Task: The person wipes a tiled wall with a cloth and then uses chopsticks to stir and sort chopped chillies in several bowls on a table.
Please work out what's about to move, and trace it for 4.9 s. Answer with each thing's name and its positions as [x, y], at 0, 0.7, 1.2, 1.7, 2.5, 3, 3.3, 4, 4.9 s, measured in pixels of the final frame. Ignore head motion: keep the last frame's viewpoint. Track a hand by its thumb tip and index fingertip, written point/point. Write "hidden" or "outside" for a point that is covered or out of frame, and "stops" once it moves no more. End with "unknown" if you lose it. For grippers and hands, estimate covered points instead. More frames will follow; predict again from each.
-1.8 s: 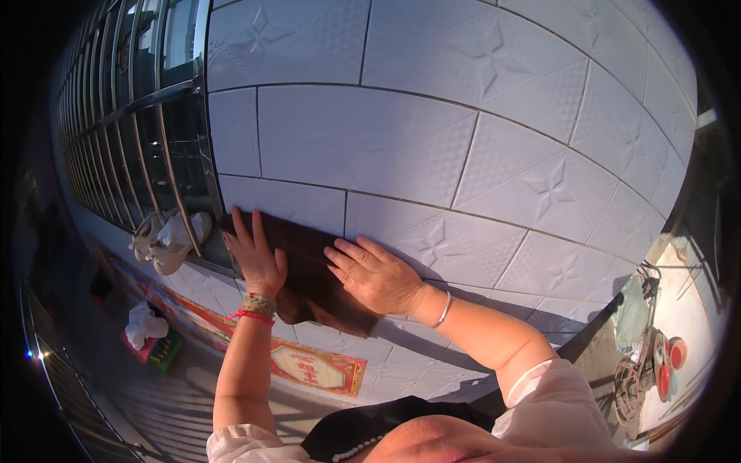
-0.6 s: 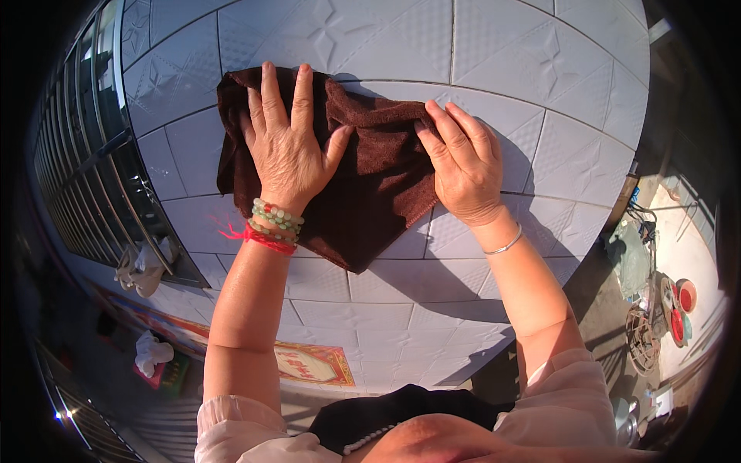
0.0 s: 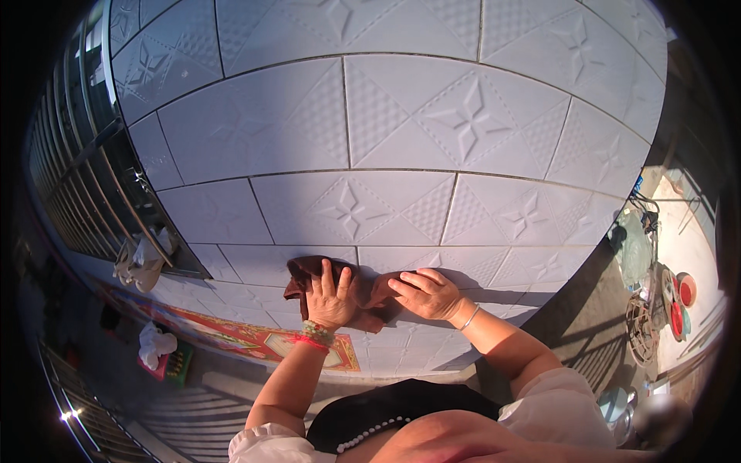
dark brown cloth: [364, 296] [364, 341] [433, 362] [492, 391] [467, 432] outside outside outside hidden
left hand: [351, 287]/[347, 266] [332, 324]/[331, 316] [392, 341]/[387, 342] [452, 361]/[468, 375] [456, 373]/[460, 384] [537, 424]/[544, 419] [568, 454]/[569, 452] outside unknown
right hand: [399, 294]/[395, 285] [400, 345]/[389, 339] [464, 344]/[456, 345] [517, 371]/[513, 370] [503, 460]/[494, 448] outside unknown

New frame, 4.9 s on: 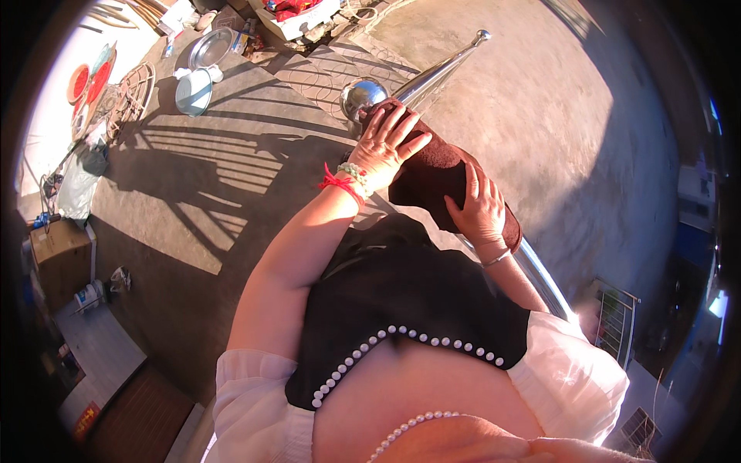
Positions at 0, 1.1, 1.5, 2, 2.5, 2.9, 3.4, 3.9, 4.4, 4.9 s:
dark brown cloth: [433, 174] [426, 143] [426, 143] [426, 143] hidden hidden hidden hidden hidden hidden
left hand: [402, 157]/[430, 135] [184, 190]/[182, 183] [146, 215]/[149, 205] [117, 219]/[120, 211] [90, 212]/[94, 204] [78, 178]/[86, 165] [62, 157]/[59, 151] [75, 146]/[77, 145] [72, 131]/[74, 128] [75, 117]/[77, 115]
right hand: [450, 198]/[471, 163] [327, 78]/[335, 58] [223, 65]/[213, 80] [168, 123]/[169, 131] [127, 108]/[126, 114] [72, 172]/[72, 169] [78, 144]/[78, 149] [77, 118]/[77, 122] [92, 106]/[94, 107] [101, 101]/[106, 102]

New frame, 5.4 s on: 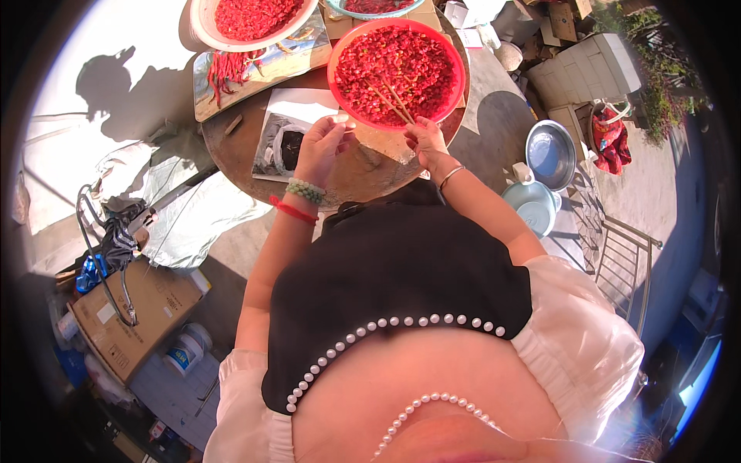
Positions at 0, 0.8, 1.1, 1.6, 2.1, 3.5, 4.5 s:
pair of wooden chopsticks: [397, 108] [401, 90] [377, 91] [381, 89] [444, 80] [403, 122] [383, 74]
left hand: [339, 126]/[345, 120] [321, 130]/[328, 124] [332, 123]/[339, 118] [331, 123]/[339, 117] [339, 124]/[347, 118] [337, 133]/[343, 127] [323, 142]/[329, 136]
right hand: [405, 124]/[415, 117] [398, 91]/[397, 91] [373, 100]/[374, 94] [383, 92]/[380, 90] [440, 87]/[444, 79] [405, 132]/[402, 121] [384, 86]/[382, 79]

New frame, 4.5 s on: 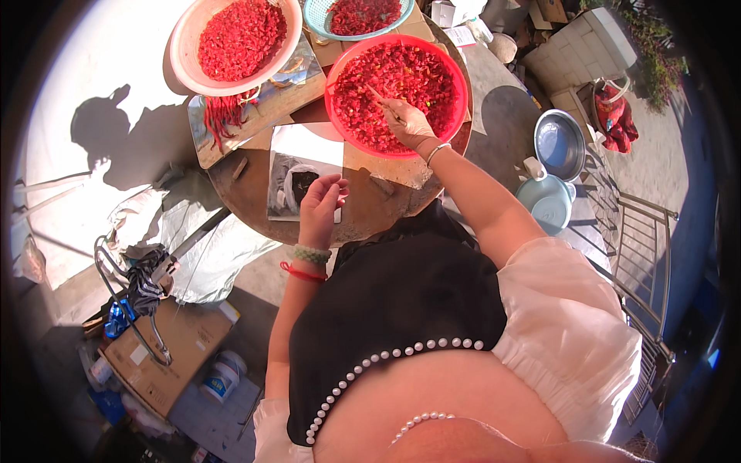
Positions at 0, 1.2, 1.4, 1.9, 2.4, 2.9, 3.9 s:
pair of wooden chopsticks: [382, 101] [417, 71] [420, 58] [372, 105] [448, 80] [367, 130] [395, 134]
right hand: [385, 111]/[382, 103] [419, 79]/[418, 71] [417, 64]/[419, 56] [379, 105]/[374, 102] [448, 81]/[445, 76] [374, 133]/[369, 127] [397, 144]/[392, 132]

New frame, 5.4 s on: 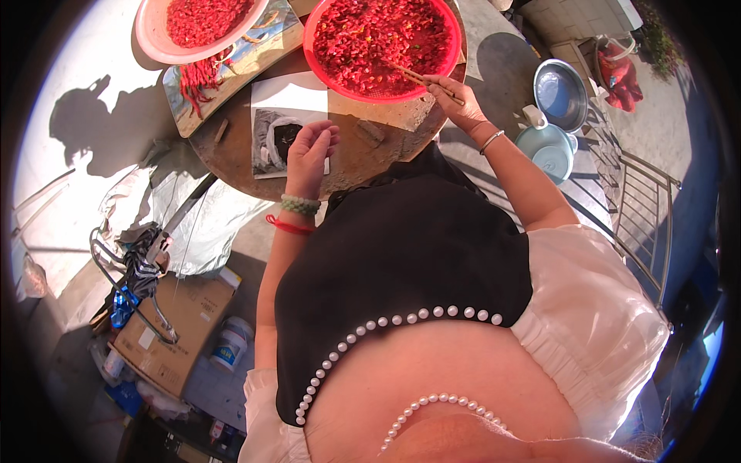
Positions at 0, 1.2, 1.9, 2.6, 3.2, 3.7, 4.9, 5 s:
pair of wooden chopsticks: [424, 81] [428, 62] [391, 102] [386, 35] [384, 86] [419, 6] [435, 15] [437, 7]
left hand: [325, 132]/[330, 123] [329, 138]/[333, 129] [329, 140]/[333, 130] [329, 144]/[335, 135] [328, 139]/[332, 131] [330, 142]/[331, 135] [324, 148]/[328, 139] [325, 148]/[328, 139]
right hand: [430, 88]/[423, 78] [430, 67]/[425, 58] [394, 110]/[389, 100] [387, 47]/[384, 37] [391, 95]/[383, 85] [415, 15]/[417, 6] [443, 13]/[437, 11] [437, 8]/[435, 6]

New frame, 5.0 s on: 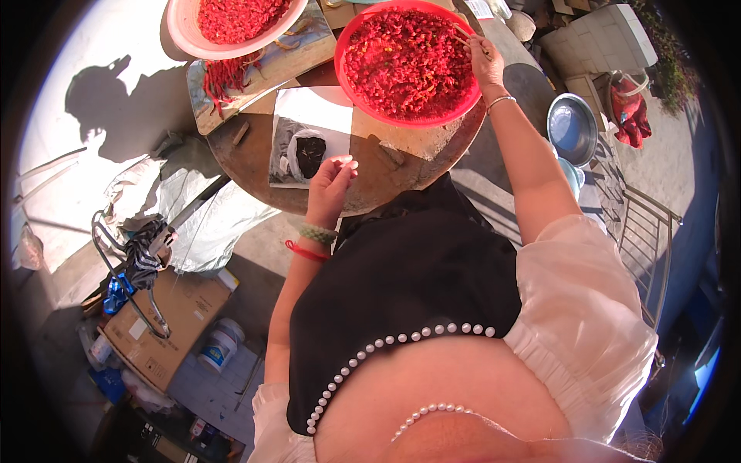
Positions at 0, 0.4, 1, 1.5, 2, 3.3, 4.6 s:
pair of wooden chopsticks: [468, 37] [394, 35] [394, 65] [452, 46] [431, 72] [429, 52] [416, 69]
right hand: [468, 38]/[465, 36] [394, 45]/[394, 38] [397, 70]/[393, 66] [454, 55]/[454, 51] [435, 82]/[431, 76] [429, 59]/[428, 51] [418, 76]/[414, 71]

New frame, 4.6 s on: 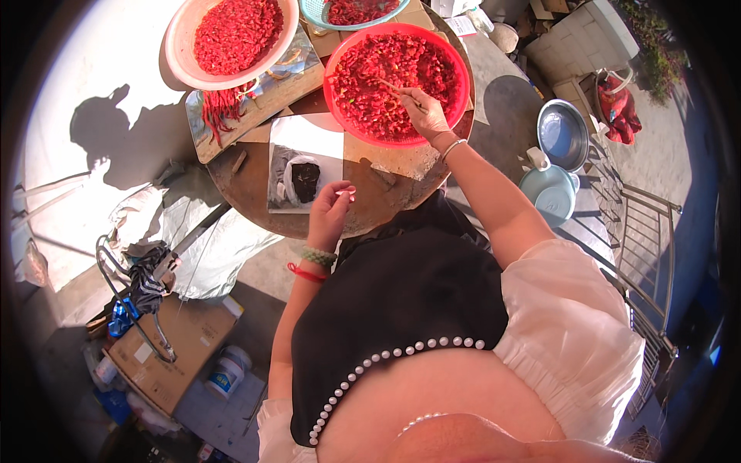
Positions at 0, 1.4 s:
pair of wooden chopsticks: [399, 91] [464, 106]
left hand: [345, 192]/[349, 183] [287, 125]/[296, 113]
right hand: [402, 98]/[398, 93] [463, 113]/[464, 108]

